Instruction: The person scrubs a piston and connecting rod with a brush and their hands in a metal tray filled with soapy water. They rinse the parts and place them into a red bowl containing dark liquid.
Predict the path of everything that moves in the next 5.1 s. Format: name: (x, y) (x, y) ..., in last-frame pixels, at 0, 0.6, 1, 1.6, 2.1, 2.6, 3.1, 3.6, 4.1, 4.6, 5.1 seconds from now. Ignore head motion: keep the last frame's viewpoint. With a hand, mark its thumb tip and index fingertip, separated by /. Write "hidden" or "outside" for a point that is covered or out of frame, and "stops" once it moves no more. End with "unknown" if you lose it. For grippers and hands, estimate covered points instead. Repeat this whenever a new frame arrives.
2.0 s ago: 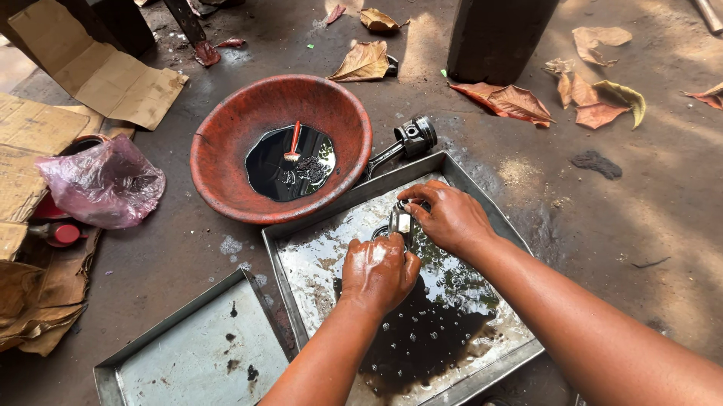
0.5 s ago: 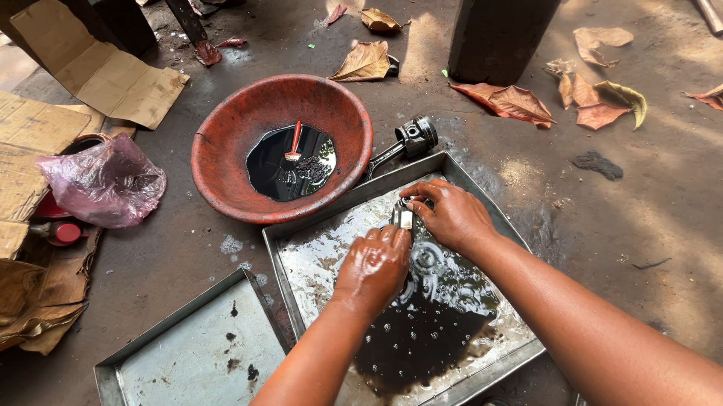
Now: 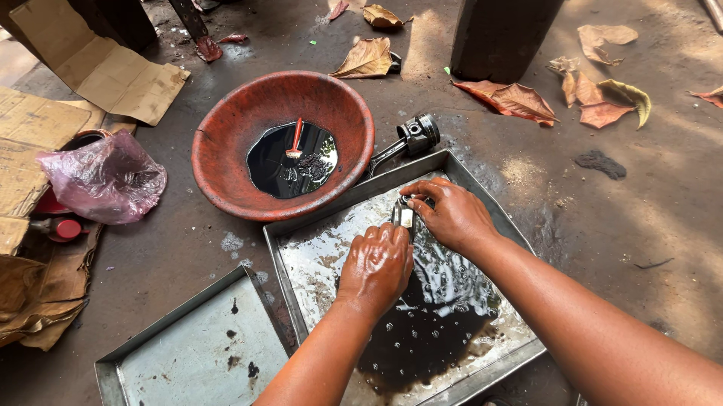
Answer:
metal piston with connecting rod: (403, 221) (402, 226) (403, 224) (403, 223) (402, 225) (403, 229) (401, 224) (403, 229) (394, 237) (377, 239) (389, 243)
left hand: (410, 253)/(400, 244) (413, 249)/(397, 250) (410, 254)/(395, 248) (407, 262)/(402, 240) (404, 258)/(398, 243) (407, 259)/(392, 243) (411, 252)/(398, 242) (411, 253)/(393, 241) (404, 247)/(382, 242) (382, 240)/(365, 243) (401, 248)/(375, 238)
right hand: (409, 204)/(405, 194) (409, 207)/(405, 197) (409, 207)/(405, 197) (409, 205)/(405, 195) (409, 206)/(406, 196) (408, 207)/(405, 197) (408, 207)/(405, 197) (407, 209)/(405, 199) (435, 228)/(443, 216) (449, 328)/(444, 306) (434, 333)/(428, 313)

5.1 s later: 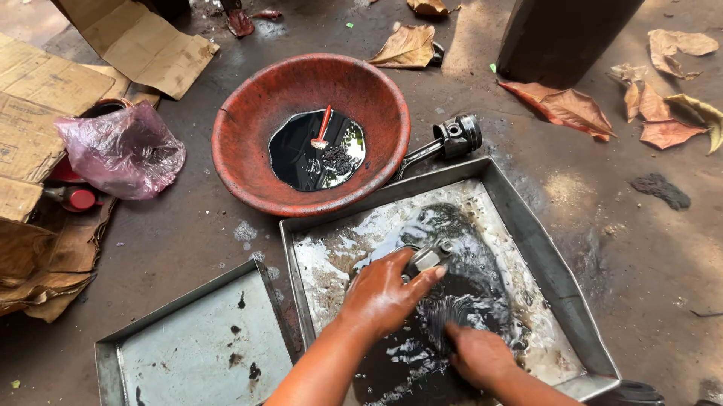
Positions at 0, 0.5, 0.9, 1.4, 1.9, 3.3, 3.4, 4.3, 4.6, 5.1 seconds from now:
metal piston with connecting rod: (425, 261) (432, 255) (439, 255) (412, 278) (411, 280) (432, 268) (430, 269) (411, 279) (398, 282) (391, 283)
dark scouring rag: (450, 316) (443, 305) (451, 287) (423, 271) (420, 268) (487, 210) (468, 230) (439, 280) (414, 296) (407, 290)
left hand: (440, 270)/(408, 251) (446, 266)/(415, 248) (445, 258)/(414, 246) (408, 221)/(427, 263) (410, 222)/(430, 276) (444, 294)/(425, 257) (444, 293)/(430, 261) (417, 302)/(402, 283) (398, 314)/(394, 309) (387, 315)/(362, 298)
right hand: (456, 356)/(452, 332) (457, 339)/(444, 307) (471, 293)/(470, 295) (433, 293)/(428, 258) (429, 288)/(426, 257) (465, 210)/(471, 227) (451, 225)/(456, 244) (426, 265)/(427, 258) (404, 285)/(406, 275) (395, 281)/(398, 277)

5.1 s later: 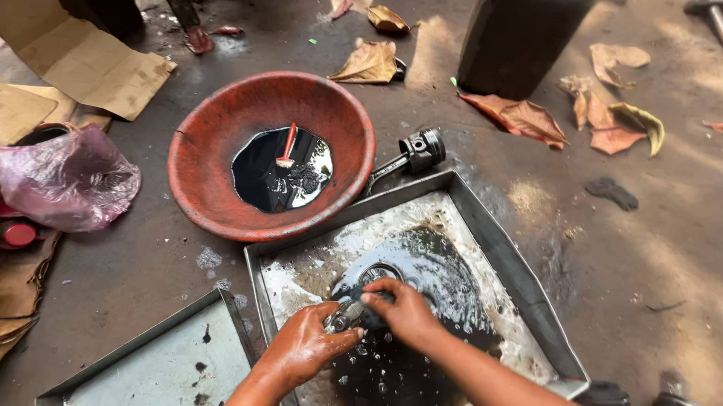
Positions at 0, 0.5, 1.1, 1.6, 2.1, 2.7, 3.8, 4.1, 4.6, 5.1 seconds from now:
metal piston with connecting rod: (359, 304) (355, 304) (366, 300) (368, 303) (364, 303) (364, 302) (361, 309) (361, 311) (368, 309) (376, 302)
dark scouring rag: (377, 309) (382, 286) (386, 298) (395, 307) (401, 347) (415, 334) (384, 293) (385, 292) (393, 289) (429, 257)
left hand: (356, 339)/(331, 322) (365, 335)/(346, 317) (365, 337)/(346, 320) (371, 337)/(349, 315) (367, 339)/(352, 323) (365, 341)/(353, 334) (366, 342)/(348, 323) (366, 348)/(348, 327) (372, 348)/(344, 317) (391, 327)/(363, 308)
right hand: (364, 301)/(368, 295) (391, 298)/(395, 285) (382, 303)/(392, 291) (392, 310)/(398, 302) (407, 360)/(407, 336) (413, 325)/(413, 329) (388, 298)/(396, 291) (389, 305)/(393, 288) (400, 302)/(405, 290) (417, 229)/(410, 229)

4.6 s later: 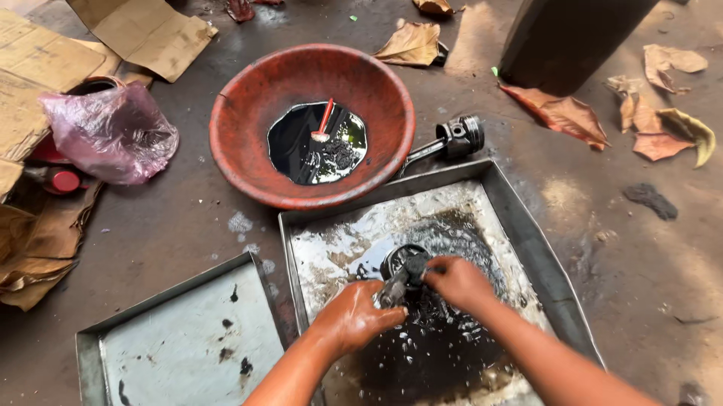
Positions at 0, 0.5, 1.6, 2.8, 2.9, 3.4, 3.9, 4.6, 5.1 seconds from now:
metal piston with connecting rod: (398, 281) (408, 274) (435, 250) (445, 266) (449, 264) (461, 270) (457, 225) (426, 249) (431, 213)
dark scouring rag: (418, 267) (467, 236) (447, 220) (503, 285) (509, 285) (536, 285) (596, 280) (524, 322) (501, 332)
left hand: (401, 318)/(372, 287) (423, 300)/(393, 280) (445, 260)/(449, 258) (388, 246)/(389, 258) (391, 256)/(387, 272) (399, 247)/(386, 262) (356, 208)/(393, 222) (370, 211)/(367, 212) (456, 235)/(405, 172)
right hand: (425, 280)/(430, 269) (460, 206)/(449, 205) (418, 189)/(429, 233) (478, 238)/(491, 243) (487, 238)/(494, 247) (505, 243)/(511, 237) (568, 220)/(546, 228) (509, 293)/(504, 289) (485, 350)/(498, 334)

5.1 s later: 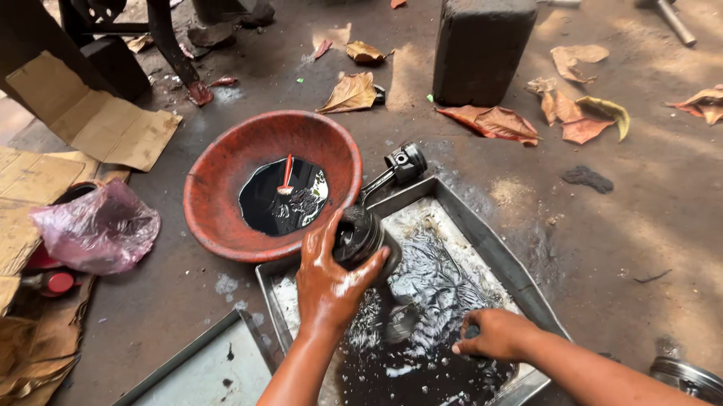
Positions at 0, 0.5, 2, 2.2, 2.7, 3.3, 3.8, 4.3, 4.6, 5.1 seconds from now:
metal piston with connecting rod: (364, 242) (354, 272) (365, 272) (361, 277) (367, 280) (366, 279) (364, 283) (356, 274) (350, 277) (339, 281)
dark scouring rag: (471, 333) (464, 325) (405, 249) (380, 281) (369, 251) (368, 242) (384, 246) (378, 258) (376, 252) (371, 260)
left hand: (386, 256)/(338, 215) (376, 291)/(337, 237) (383, 298)/(339, 225) (374, 296)/(332, 224) (382, 308)/(343, 234) (383, 313)/(339, 231) (377, 316)/(338, 234) (373, 306)/(326, 230) (365, 301)/(320, 229) (359, 304)/(310, 248)
right hand: (459, 352)/(471, 336) (455, 342)/(457, 317) (397, 261)/(394, 245) (373, 294)/(372, 267) (357, 270)/(358, 242) (363, 255)/(364, 232) (380, 261)/(381, 235) (376, 272)/(380, 257) (379, 266)/(378, 249) (364, 256)/(367, 250)

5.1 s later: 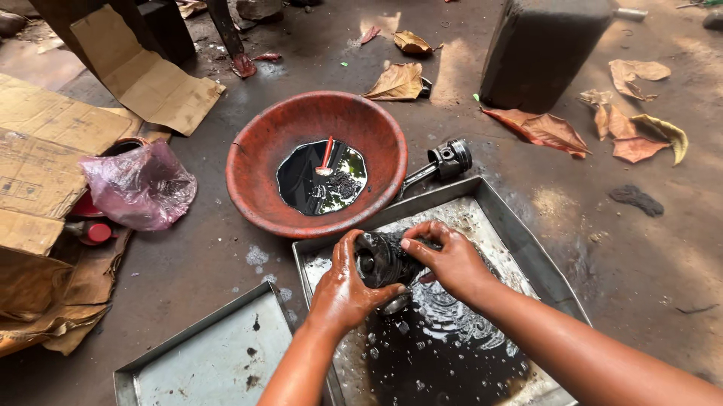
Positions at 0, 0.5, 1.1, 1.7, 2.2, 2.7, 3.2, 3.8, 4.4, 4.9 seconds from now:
metal piston with connecting rod: (382, 265) (383, 273) (381, 262) (389, 269) (395, 268) (392, 267) (374, 278) (358, 258) (368, 269) (371, 263)
dark scouring rag: (413, 248) (416, 256) (403, 247) (408, 246) (417, 246) (421, 249) (398, 254) (386, 266) (396, 267) (397, 246)
left hand: (401, 291)/(354, 228) (402, 302)/(362, 233) (406, 283)/(350, 230) (411, 275)/(350, 232) (415, 266)/(352, 227) (417, 259)/(353, 222) (379, 245)/(340, 249) (344, 225)/(320, 243) (365, 234)/(337, 239) (364, 240)/(340, 242)
right hand: (409, 243)/(409, 238) (406, 247)/(413, 240) (399, 246)/(401, 239) (396, 245)/(396, 220) (413, 240)/(411, 231) (418, 240)/(415, 235) (387, 247)/(388, 243) (386, 258)/(389, 255) (391, 268)/(389, 258) (393, 242)/(401, 240)

